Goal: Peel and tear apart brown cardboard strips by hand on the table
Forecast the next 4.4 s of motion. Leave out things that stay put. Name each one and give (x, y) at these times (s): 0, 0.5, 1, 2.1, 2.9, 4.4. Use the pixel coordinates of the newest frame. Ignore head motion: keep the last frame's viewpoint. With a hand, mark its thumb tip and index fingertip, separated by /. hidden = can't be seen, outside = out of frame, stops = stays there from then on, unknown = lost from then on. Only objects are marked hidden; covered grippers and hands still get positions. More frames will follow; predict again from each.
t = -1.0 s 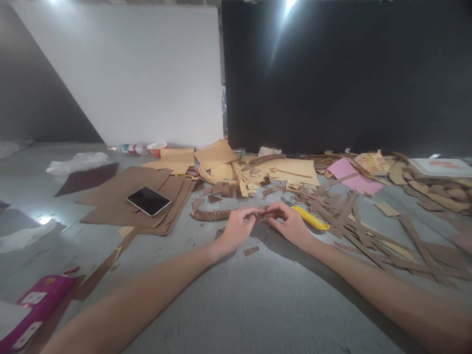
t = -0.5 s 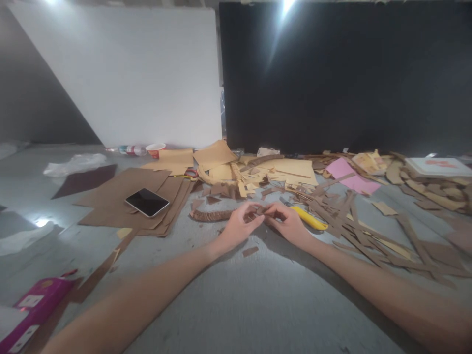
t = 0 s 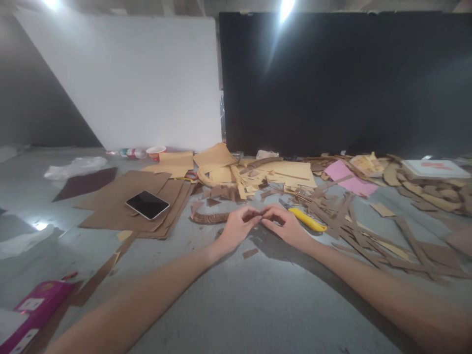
left hand: (263, 216)/(260, 217) (264, 216)/(259, 220) (262, 215)/(259, 225) (259, 218)/(257, 221) (267, 238)/(263, 224) (264, 238)/(262, 228)
right hand: (263, 220)/(265, 223) (263, 218)/(265, 214) (264, 215)/(264, 212) (264, 214)/(268, 223) (268, 217)/(262, 220) (271, 221)/(264, 224)

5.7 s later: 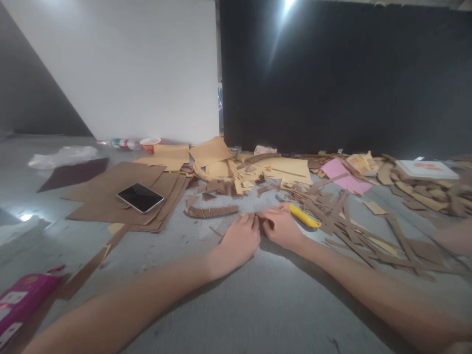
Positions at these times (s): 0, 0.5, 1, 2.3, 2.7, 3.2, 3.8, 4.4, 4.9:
left hand: (254, 236)/(258, 227) (251, 241)/(258, 224) (249, 242)/(261, 223) (249, 224)/(255, 217) (250, 224)/(257, 220) (253, 226)/(260, 223) (251, 228)/(262, 223) stops
right hand: (266, 221)/(262, 227) (265, 224)/(261, 226) (263, 224)/(264, 228) (258, 219)/(255, 221) (259, 216)/(260, 222) (262, 215)/(264, 220) stops

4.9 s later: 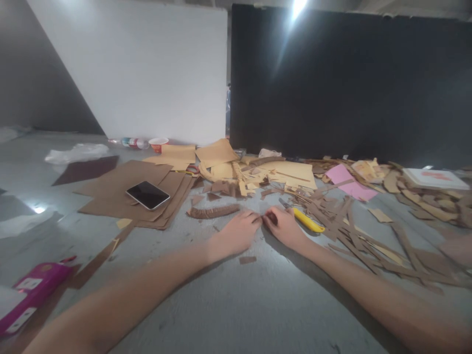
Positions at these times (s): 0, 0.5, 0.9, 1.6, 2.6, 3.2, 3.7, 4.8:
left hand: (253, 230)/(262, 226) (253, 230)/(262, 225) (253, 231)/(264, 227) (254, 229)/(264, 226) (254, 218)/(255, 222) (246, 223)/(259, 220) stops

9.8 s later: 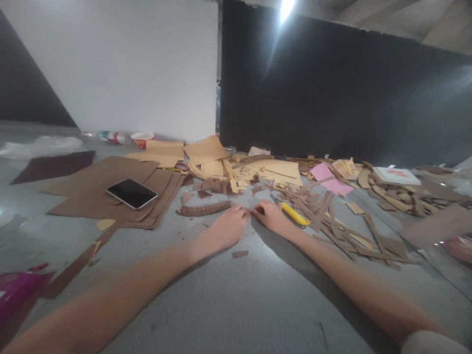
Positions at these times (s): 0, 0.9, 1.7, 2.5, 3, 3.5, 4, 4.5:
left hand: (241, 225)/(246, 225) (241, 225)/(246, 226) (239, 224)/(253, 218) (241, 227)/(253, 217) (239, 229)/(251, 216) (239, 229)/(253, 215) stops
right hand: (250, 208)/(256, 215) (256, 215)/(262, 228) (255, 218)/(265, 233) (255, 209)/(260, 217) (253, 209)/(257, 216) (252, 210)/(256, 215) (253, 209)/(255, 213) (255, 213)/(256, 217)

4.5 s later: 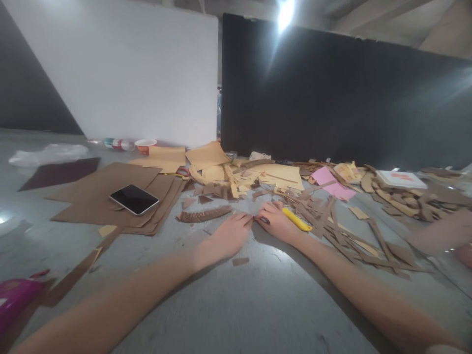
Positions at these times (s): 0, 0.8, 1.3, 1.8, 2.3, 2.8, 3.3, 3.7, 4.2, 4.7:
right hand: (256, 218)/(258, 223) (268, 223)/(258, 229) (266, 224)/(259, 229) (256, 226)/(260, 227) (255, 228)/(260, 227) (259, 219)/(257, 222) stops

